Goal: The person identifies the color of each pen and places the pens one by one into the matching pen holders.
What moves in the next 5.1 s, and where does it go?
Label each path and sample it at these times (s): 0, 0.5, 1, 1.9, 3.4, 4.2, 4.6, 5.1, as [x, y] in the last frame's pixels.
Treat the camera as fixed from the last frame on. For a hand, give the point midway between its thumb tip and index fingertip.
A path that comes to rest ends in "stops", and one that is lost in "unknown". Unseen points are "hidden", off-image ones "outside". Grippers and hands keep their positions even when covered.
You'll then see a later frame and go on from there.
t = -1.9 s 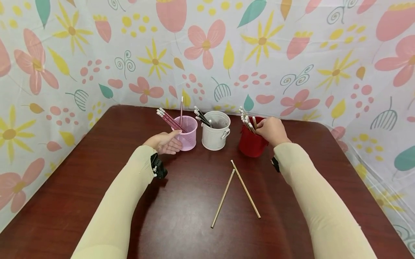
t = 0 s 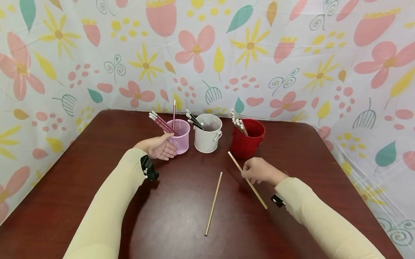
gold pencil with white tip: [248, 181] [256, 152] [265, 135] [275, 98] [250, 124] [248, 129] hidden hidden
right hand: [252, 175] [260, 151] [271, 132] [282, 89] [258, 114] [259, 121] [259, 138] [224, 184]

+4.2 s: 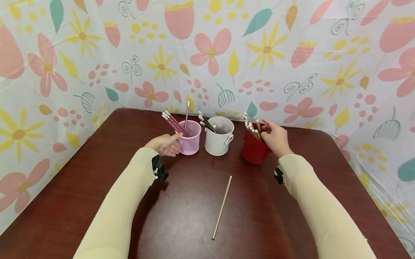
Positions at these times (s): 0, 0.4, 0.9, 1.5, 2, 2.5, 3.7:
gold pencil with white tip: [222, 207] [222, 207] [220, 208] [239, 198] [263, 160] [283, 138] [268, 122]
right hand: [272, 125] [272, 143] [234, 188] [243, 180] [269, 150] [288, 132] [274, 110]

